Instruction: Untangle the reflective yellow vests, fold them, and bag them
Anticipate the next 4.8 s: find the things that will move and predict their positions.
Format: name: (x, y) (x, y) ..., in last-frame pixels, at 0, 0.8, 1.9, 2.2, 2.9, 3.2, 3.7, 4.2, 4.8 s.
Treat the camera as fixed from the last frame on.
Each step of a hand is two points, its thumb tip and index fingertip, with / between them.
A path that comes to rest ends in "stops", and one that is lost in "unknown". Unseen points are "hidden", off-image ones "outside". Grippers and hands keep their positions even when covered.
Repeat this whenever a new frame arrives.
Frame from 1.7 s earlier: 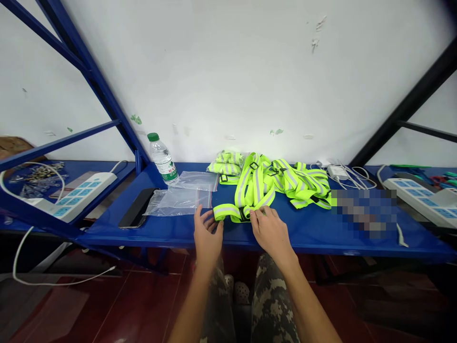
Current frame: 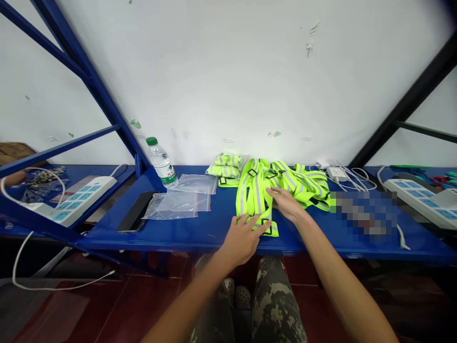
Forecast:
left hand: (258, 235)/(272, 222) (262, 252)/(268, 231) (245, 236)/(263, 223) (246, 236)/(262, 225) (259, 243)/(254, 236) (262, 222)/(256, 222) (259, 213)/(253, 207) (256, 214)/(258, 208) (255, 213)/(258, 210)
right hand: (265, 188)/(263, 190) (243, 165)/(249, 164) (279, 231)/(266, 222) (274, 241)/(265, 230) (272, 244)/(264, 232) (268, 225)/(262, 221) (269, 217)/(264, 220) (262, 201)/(261, 201) (265, 225)/(262, 222)

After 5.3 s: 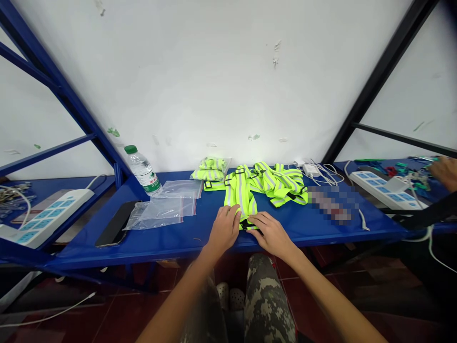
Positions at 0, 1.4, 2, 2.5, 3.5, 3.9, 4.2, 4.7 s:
reflective yellow strap vest: (241, 196) (238, 200) (238, 201) (237, 203) (236, 200) (238, 211) (239, 212) (239, 215)
left hand: (239, 213)/(241, 208) (232, 202)/(234, 203) (235, 207)/(237, 205) (237, 207)/(238, 207) (232, 197)/(233, 205) (234, 200)/(232, 203) (232, 200)/(229, 202) (234, 202)/(234, 201)
right hand: (249, 229)/(245, 221) (244, 205)/(238, 204) (243, 204)/(238, 204) (241, 216)/(241, 213) (242, 201)/(242, 208) (241, 200)/(243, 209) (241, 205)/(244, 208) (235, 229)/(239, 212)

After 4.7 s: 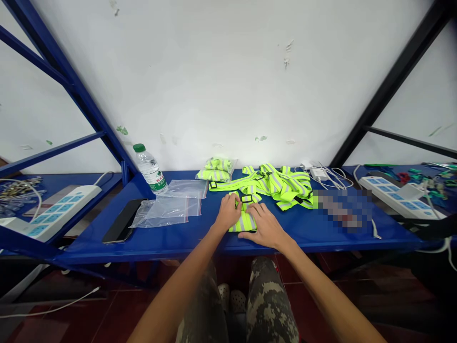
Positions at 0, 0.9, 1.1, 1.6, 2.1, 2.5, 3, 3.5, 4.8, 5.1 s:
reflective yellow strap vest: (244, 216) (245, 215) (246, 215) (246, 216) (250, 214) (253, 212) (247, 215) (232, 202) (239, 190) (240, 194)
clear zip bag: (185, 190) (185, 190) (185, 190) (185, 190) (185, 190) (185, 190) (185, 190) (185, 190) (203, 183) (209, 186)
left hand: (239, 203)/(240, 202) (239, 201)/(238, 208) (234, 199)/(236, 205) (237, 199)/(234, 195) (241, 201)/(243, 198) (245, 203)/(245, 197) (240, 198)/(239, 192) (220, 186)/(222, 179) (222, 189)/(217, 177) (229, 194)/(223, 183)
right hand: (240, 231)/(245, 214) (243, 218)/(249, 222) (244, 211)/(250, 218) (249, 202)/(248, 204) (243, 223)/(250, 201) (246, 222)/(247, 199) (239, 224)/(238, 207) (226, 209)/(224, 196) (237, 197)/(239, 183) (238, 203)/(236, 190)

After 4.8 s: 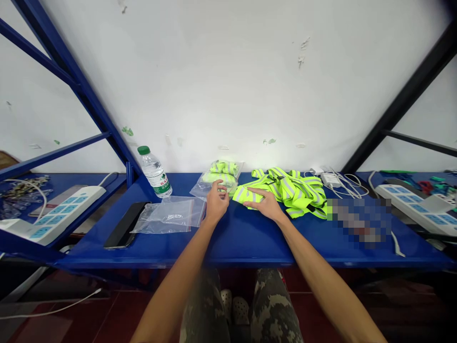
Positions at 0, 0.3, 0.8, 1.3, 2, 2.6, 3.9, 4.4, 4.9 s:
reflective yellow strap vest: (247, 196) (248, 201) (246, 202) (245, 205) (242, 196) (233, 196) (229, 189) (228, 191) (228, 193)
clear zip bag: (209, 188) (215, 191) (214, 186) (213, 186) (223, 193) (225, 195) (233, 192) (235, 196) (235, 196)
left hand: (228, 194)/(224, 182) (236, 200)/(230, 188) (234, 198)/(232, 186) (236, 198)/(237, 183) (244, 201)/(245, 188) (244, 201)/(249, 196) (245, 214)/(246, 202) (258, 188)/(257, 180) (255, 187)/(251, 188)
right hand: (244, 204)/(246, 189) (246, 211)/(244, 196) (242, 211)/(242, 196) (240, 214)/(237, 198) (245, 202)/(248, 189) (244, 204)/(246, 190) (257, 197)/(257, 195) (255, 194)/(257, 188) (254, 195)/(257, 187)

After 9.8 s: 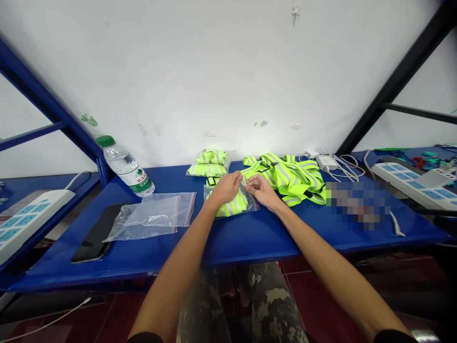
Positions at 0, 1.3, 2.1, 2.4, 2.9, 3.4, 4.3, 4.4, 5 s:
left hand: (242, 177)/(241, 184) (240, 175)/(239, 182) (242, 176)/(240, 183) (244, 177)/(243, 184) (240, 174)/(240, 180) (238, 173)/(238, 180) (233, 170)/(234, 177) (232, 170)/(233, 177) (228, 168)/(229, 175)

